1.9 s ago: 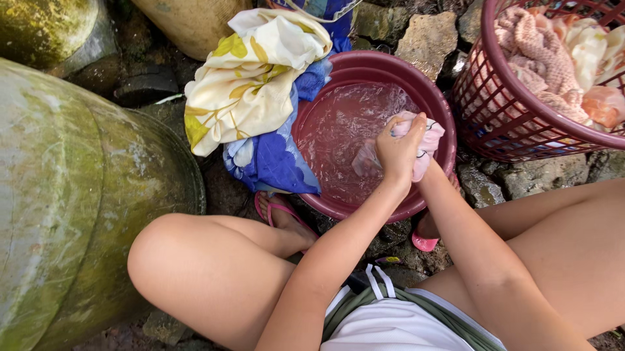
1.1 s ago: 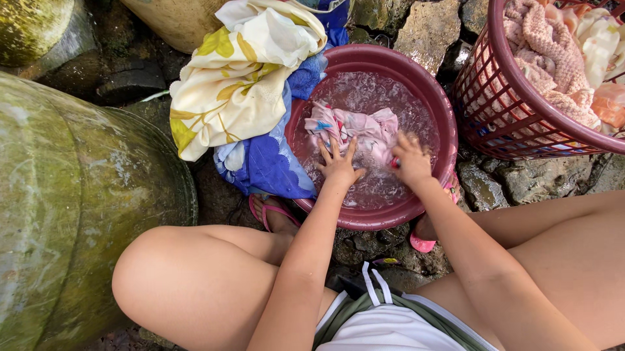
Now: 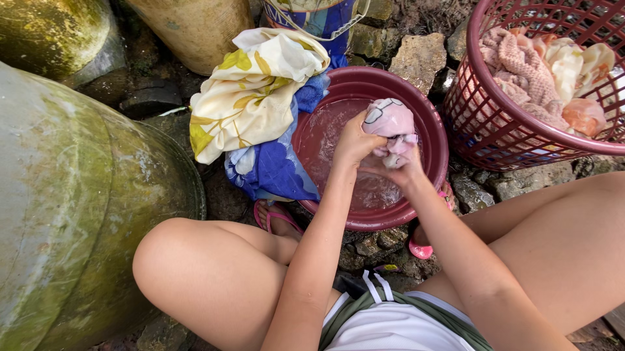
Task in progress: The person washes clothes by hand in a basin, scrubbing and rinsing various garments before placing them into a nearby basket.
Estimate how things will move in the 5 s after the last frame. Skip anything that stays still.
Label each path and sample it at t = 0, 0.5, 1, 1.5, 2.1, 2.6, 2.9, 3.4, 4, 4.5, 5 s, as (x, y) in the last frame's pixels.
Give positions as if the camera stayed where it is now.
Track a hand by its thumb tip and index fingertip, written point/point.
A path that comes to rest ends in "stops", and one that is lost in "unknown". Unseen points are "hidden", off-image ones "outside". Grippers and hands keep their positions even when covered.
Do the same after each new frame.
small pink garment: (391, 127) (409, 102) (395, 130) (392, 128) (447, 93) (553, 86) stops
cream and yellow-green cloth: (254, 92) (254, 92) (254, 92) (254, 92) (254, 92) (254, 92) (254, 92) (264, 101) (323, 106) (319, 108) (313, 114)
left hand: (387, 138)/(386, 109) (350, 107)/(365, 113) (365, 109)/(390, 112) (387, 115)/(376, 126) (404, 91)/(412, 103) (463, 103)/(471, 103) (353, 80)/(351, 75) (300, 105)/(290, 84) (381, 185)/(408, 127) (360, 190)/(368, 161) (362, 191)/(357, 172)
right hand: (407, 131)/(378, 137) (435, 83)/(423, 73) (406, 106)/(404, 102) (394, 111)/(386, 117) (487, 62)/(474, 66) (507, 75)/(511, 58) (423, 92)/(410, 88) (388, 108)/(374, 117) (406, 145)/(453, 118) (374, 184)/(388, 162) (369, 190)/(380, 170)

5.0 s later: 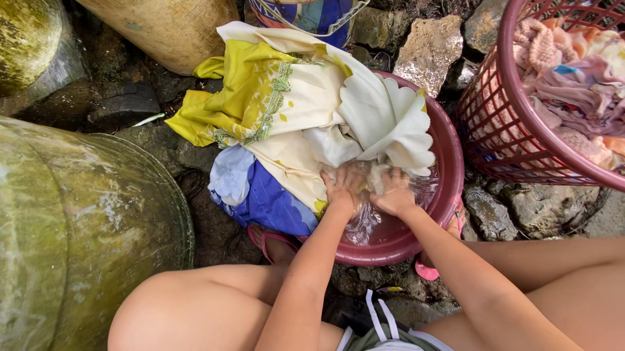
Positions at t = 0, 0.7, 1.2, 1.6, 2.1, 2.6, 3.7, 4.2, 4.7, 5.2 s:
cream and yellow-green cloth: (308, 112) (306, 122) (306, 119) (296, 120) (299, 128) (306, 136) (345, 141) (343, 151) (382, 157) (382, 178)
left hand: (364, 195)/(358, 174) (330, 156)/(327, 147) (392, 165)/(394, 137) (383, 179)/(375, 163) (386, 131)/(376, 134) (295, 133)/(295, 120) (409, 180)/(422, 158) (320, 129)/(280, 92) (408, 190)/(411, 182) (386, 187)/(379, 150)
right hand: (371, 193)/(382, 169) (405, 162)/(401, 152) (387, 194)/(391, 160) (397, 179)/(406, 165) (392, 143)/(381, 148) (373, 135)/(406, 107) (416, 136)/(461, 99) (411, 176)/(402, 171) (399, 161)/(427, 107) (372, 217)/(381, 172)

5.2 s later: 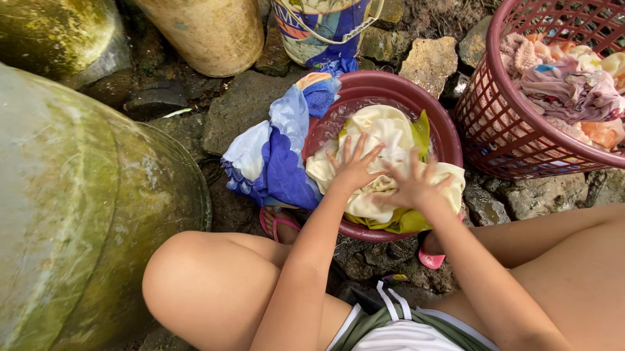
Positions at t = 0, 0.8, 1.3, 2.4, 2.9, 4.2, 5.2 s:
cream and yellow-green cloth: (386, 166) (369, 176) (367, 177) (366, 175) (368, 165) (375, 171) (371, 151)
left hand: (389, 177)/(383, 145) (372, 155)/(351, 133) (362, 148)/(357, 140) (373, 143)/(362, 123) (384, 105)/(380, 121) (363, 163)/(366, 137) (377, 174)/(341, 167)
right hand: (376, 204)/(385, 165) (369, 185)/(382, 166) (384, 176)/(389, 156) (374, 144)/(391, 145) (400, 133)/(387, 140) (384, 180)/(399, 156) (409, 162)/(417, 168)

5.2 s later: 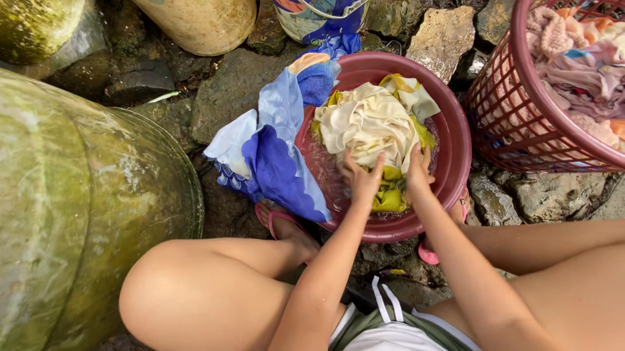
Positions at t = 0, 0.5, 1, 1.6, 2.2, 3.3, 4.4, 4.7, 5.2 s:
cream and yellow-green cloth: (376, 132) (404, 151) (377, 145) (378, 139) (379, 141) (440, 123) (429, 109) (436, 95) (449, 92)
left hand: (382, 157)/(344, 148) (397, 119)/(384, 121) (385, 180)/(382, 134) (377, 192)/(393, 143) (376, 189)/(391, 152) (467, 96)/(496, 88) (400, 127)/(379, 115) (433, 107)/(419, 86) (400, 105)/(392, 97)
right hand: (417, 143)/(425, 149) (420, 133)/(401, 138) (398, 180)/(420, 133) (387, 184)/(401, 138) (399, 184)/(402, 165) (374, 137)/(418, 96) (479, 97)/(456, 80) (475, 122)/(445, 125) (526, 86)/(495, 70)

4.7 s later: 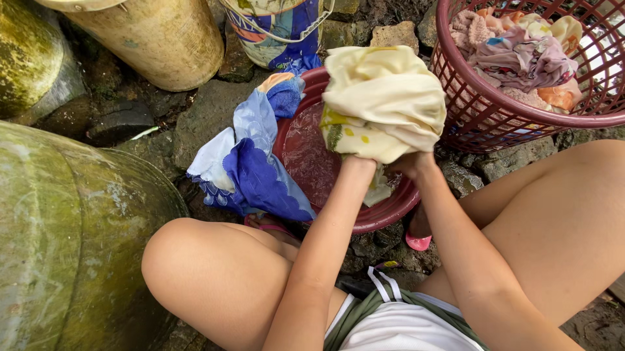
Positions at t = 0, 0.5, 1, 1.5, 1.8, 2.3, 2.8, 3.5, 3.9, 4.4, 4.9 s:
cream and yellow-green cloth: (383, 105) (392, 101) (386, 105) (362, 126) (367, 135) (453, 75) (534, 51) (511, 37) stops
blue patterned cloth: (252, 154) (252, 154) (252, 154) (252, 154) (252, 154) (252, 154) (252, 154) (244, 155) (247, 149) (298, 143) (299, 151)
left hand: (380, 115)/(371, 100) (356, 118)/(351, 113) (340, 136)/(345, 138) (329, 131)/(334, 128) (320, 125)/(327, 113) (398, 44)/(407, 39) (475, 73)/(486, 46) (278, 133)/(251, 100) (250, 110)/(248, 104) (384, 150)/(371, 122) (360, 175)/(361, 157)
right hand: (422, 123)/(400, 130) (450, 88)/(425, 79) (427, 90)/(405, 84) (403, 118)/(381, 116) (401, 128)/(381, 128) (509, 83)/(483, 74) (515, 77)/(535, 92) (360, 135)/(367, 106) (341, 128)/(340, 124) (386, 128)/(382, 125) (374, 161)/(359, 148)

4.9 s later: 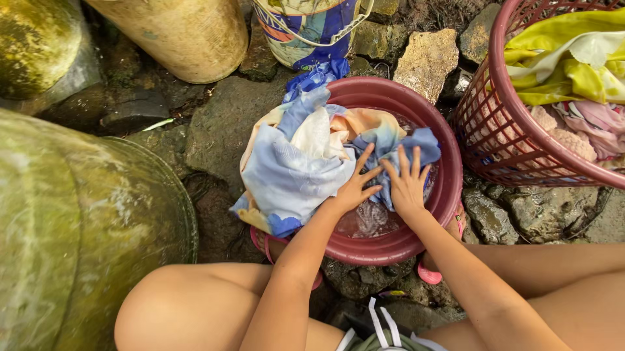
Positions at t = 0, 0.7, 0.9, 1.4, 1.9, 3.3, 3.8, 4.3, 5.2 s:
blue patterned cloth: (317, 161) (315, 163) (316, 163) (323, 167) (330, 166) (370, 175) (376, 170) (400, 166) (363, 163)
left hand: (379, 191)/(382, 171) (391, 181)/(378, 170) (414, 170)/(404, 168) (304, 136)/(278, 113) (375, 126)/(375, 128) (349, 169)/(346, 133) (352, 165)/(342, 145) (408, 151)/(386, 139) (372, 184)/(360, 141)
right hand: (395, 177)/(381, 161) (421, 159)/(391, 165) (404, 158)/(393, 156) (381, 180)/(404, 158) (404, 110)/(401, 111) (378, 188)/(358, 153) (369, 173)/(363, 151) (396, 154)/(400, 148) (374, 213)/(380, 147)

